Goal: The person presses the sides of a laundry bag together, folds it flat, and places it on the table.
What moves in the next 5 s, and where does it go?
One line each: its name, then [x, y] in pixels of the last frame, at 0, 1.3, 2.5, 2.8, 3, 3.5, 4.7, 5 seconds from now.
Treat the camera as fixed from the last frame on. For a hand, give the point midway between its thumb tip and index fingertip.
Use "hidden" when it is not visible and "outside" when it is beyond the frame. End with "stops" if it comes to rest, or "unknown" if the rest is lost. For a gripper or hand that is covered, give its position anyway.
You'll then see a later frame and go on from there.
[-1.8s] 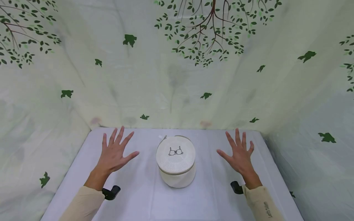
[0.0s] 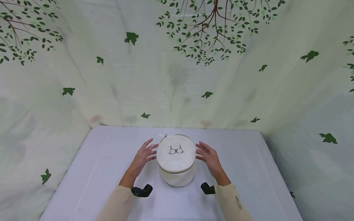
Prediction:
left hand: [149, 142] [158, 148] [161, 152] stops
right hand: [192, 145] [184, 151] stops

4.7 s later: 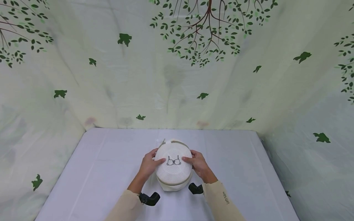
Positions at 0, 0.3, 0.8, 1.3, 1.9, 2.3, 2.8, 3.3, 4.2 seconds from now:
left hand: [157, 153] [157, 152] [160, 155] [165, 161] [167, 164] [166, 168] [166, 169] unknown
right hand: [177, 154] [179, 153] [180, 151] [178, 154] [172, 165] unknown

